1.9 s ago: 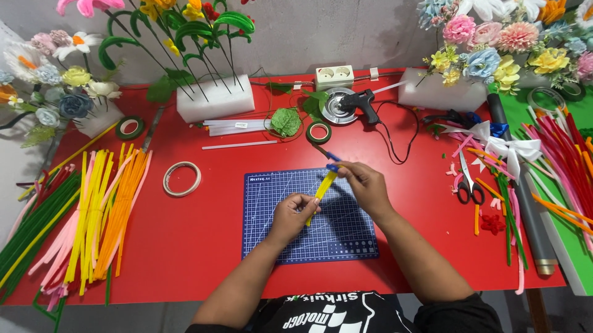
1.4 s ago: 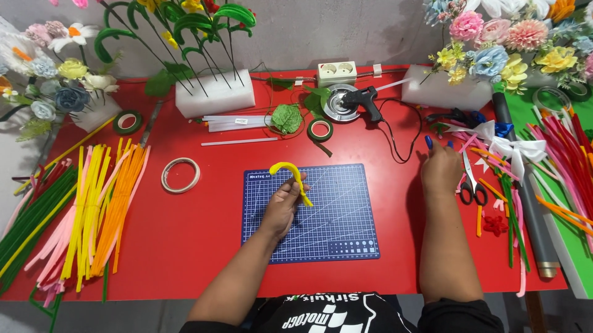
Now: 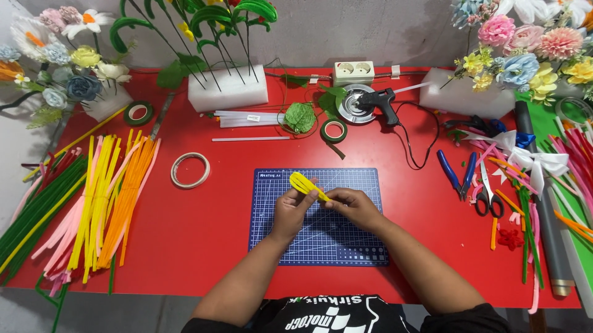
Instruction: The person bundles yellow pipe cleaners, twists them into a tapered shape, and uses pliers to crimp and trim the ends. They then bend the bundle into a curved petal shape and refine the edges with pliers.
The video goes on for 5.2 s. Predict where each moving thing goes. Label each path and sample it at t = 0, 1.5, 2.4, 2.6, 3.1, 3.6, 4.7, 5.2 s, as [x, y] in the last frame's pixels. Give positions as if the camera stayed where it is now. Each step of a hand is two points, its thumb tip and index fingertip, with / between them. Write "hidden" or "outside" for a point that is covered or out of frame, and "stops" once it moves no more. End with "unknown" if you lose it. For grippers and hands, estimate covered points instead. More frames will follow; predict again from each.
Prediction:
yellow pipe cleaner petal bundle: [308, 186] [306, 193] [315, 189] [314, 188] [324, 186] [322, 189] [326, 207] [324, 209]
left hand: [318, 192]/[320, 186] [278, 177]/[286, 175] [289, 178]/[299, 176] [285, 175]/[298, 173] [300, 182]/[306, 171] [300, 181]/[304, 173] [330, 200]/[327, 187] [326, 197]/[325, 195]
right hand: [325, 204]/[319, 201] [322, 206]/[314, 207] [336, 192]/[332, 190] [339, 192]/[334, 191] [351, 179]/[347, 176] [347, 184]/[346, 169] [331, 191]/[332, 179] [330, 193]/[328, 198]

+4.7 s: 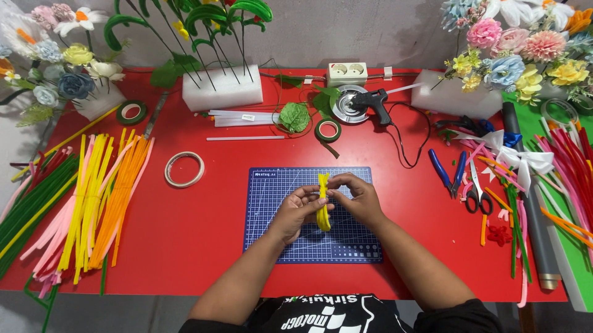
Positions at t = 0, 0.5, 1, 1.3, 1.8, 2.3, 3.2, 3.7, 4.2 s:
yellow pipe cleaner petal bundle: [322, 207] [321, 209] [303, 201] [293, 187] [299, 192] [307, 193] [304, 198] [300, 192] [295, 188]
blue-handled pliers: [449, 174] [449, 174] [449, 174] [449, 174] [449, 174] [449, 174] [443, 161] [361, 164] [361, 170]
left hand: [327, 200]/[323, 188] [323, 198]/[321, 196] [299, 183]/[301, 183] [285, 174]/[289, 172] [293, 180]/[294, 176] [297, 184]/[297, 178] [298, 185]/[300, 182] [288, 177]/[289, 179] [277, 174]/[283, 178]
right hand: [328, 191]/[328, 180] [326, 193]/[324, 198] [350, 172]/[350, 167] [368, 162]/[368, 157] [422, 153]/[418, 148] [482, 201]/[483, 200] [445, 170]/[453, 167] [382, 175]/[367, 174] [377, 174]/[384, 169]

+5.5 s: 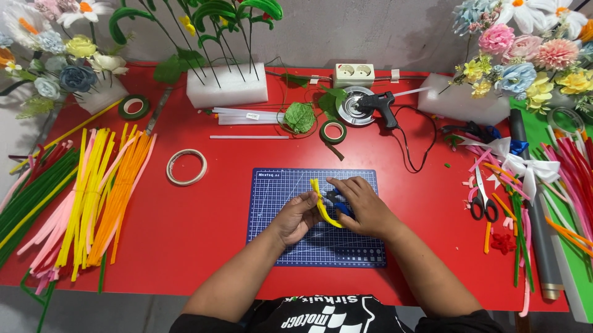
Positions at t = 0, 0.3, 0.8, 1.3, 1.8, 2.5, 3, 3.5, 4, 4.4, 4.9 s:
blue-handled pliers: [337, 203] [337, 204] [336, 203] [335, 204] [335, 205] [335, 204] [338, 201] [404, 169] stops
left hand: [315, 192]/[317, 196] [314, 191]/[318, 196] [317, 192]/[322, 196] [318, 191]/[322, 197] [319, 195]/[324, 201] [318, 194]/[321, 200] [317, 193]/[321, 199] [323, 195]/[323, 195] [318, 192]/[314, 182] stops
right hand: [338, 212]/[328, 180] [338, 214]/[327, 182] [335, 212]/[327, 188] [335, 211]/[330, 191] [334, 211]/[330, 196] [334, 209]/[331, 193] [333, 206]/[331, 193] [397, 177]/[408, 163] [396, 182]/[410, 169] [391, 182]/[410, 168] [388, 184]/[410, 168]

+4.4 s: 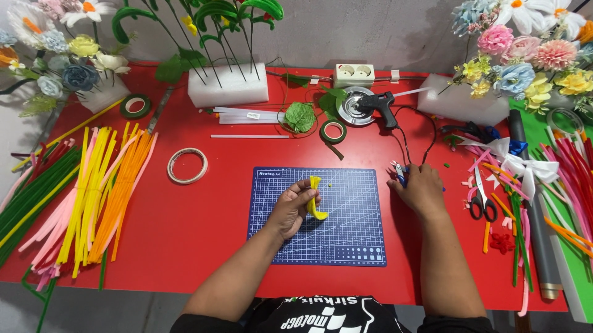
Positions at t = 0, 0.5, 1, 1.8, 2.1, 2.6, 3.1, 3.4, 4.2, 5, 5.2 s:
yellow pipe cleaner petal bundle: [312, 202] [317, 205] [317, 211] [323, 221] [323, 223] [323, 218] [332, 210] [336, 204] [322, 196] [315, 202] [314, 203]
blue-handled pliers: [402, 174] [402, 174] [401, 176] [409, 186] stops
left hand: [313, 191]/[310, 183] [313, 190]/[314, 182] [310, 186]/[314, 185] [326, 200]/[328, 199] [325, 202]/[324, 202] [331, 207]/[326, 204] [334, 206]/[331, 192] [331, 208]/[338, 210] [307, 188]/[310, 193] [305, 187]/[312, 184] [305, 189]/[311, 186]
right hand: [391, 183]/[410, 169] [388, 185]/[410, 169] [387, 178]/[400, 164] [333, 200]/[331, 189] [330, 204]/[328, 189] [328, 205]/[328, 190] [340, 196]/[341, 182] [353, 189]/[362, 173] [334, 206]/[329, 211] [322, 211]/[321, 226] [319, 215]/[319, 228]

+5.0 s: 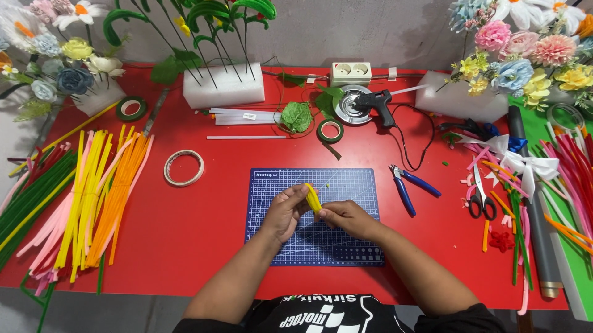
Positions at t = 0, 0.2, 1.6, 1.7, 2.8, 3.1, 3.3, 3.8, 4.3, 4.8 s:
yellow pipe cleaner petal bundle: [313, 200] [312, 201] [308, 197] [305, 197] [307, 187] [304, 192] [305, 190] [304, 187] [309, 187] [318, 191]
left hand: [303, 186]/[310, 182] [302, 187]/[309, 184] [295, 179]/[310, 185] [291, 178]/[305, 183] [295, 180]/[302, 176] [288, 177]/[296, 179] [284, 175]/[288, 177] [279, 172]/[286, 175] [293, 181]/[300, 172] [295, 182]/[303, 172]
right hand: [320, 209]/[320, 224] [317, 213]/[318, 226] [313, 209]/[311, 218] [313, 210]/[312, 220] [321, 204]/[311, 211] [322, 202]/[315, 215] [327, 197]/[320, 210] [332, 191]/[321, 194] [336, 185]/[327, 190] [341, 183]/[332, 187]

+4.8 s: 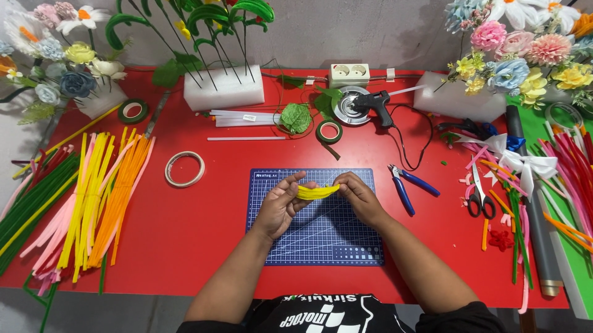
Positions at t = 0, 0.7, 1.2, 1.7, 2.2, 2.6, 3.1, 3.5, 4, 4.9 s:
yellow pipe cleaner petal bundle: [318, 192] [307, 195] [306, 192] [311, 184] [310, 184] [317, 183] [323, 182] [325, 185] [333, 189] [332, 191]
left hand: [295, 184]/[303, 174] [299, 188]/[300, 167] [299, 183]/[301, 164] [295, 178]/[294, 165] [287, 176]/[289, 163] [277, 177]/[288, 161] [275, 176]/[292, 160] [307, 191]/[299, 165] [321, 201]/[318, 190] [318, 200]/[314, 188]
right hand: [341, 184]/[331, 189] [330, 194]/[323, 196] [326, 198]/[321, 198] [332, 191]/[328, 188] [332, 190]/[328, 188] [339, 185]/[334, 182] [344, 184]/[339, 181] [348, 184]/[339, 182] [353, 180]/[346, 180] [354, 181]/[345, 182]

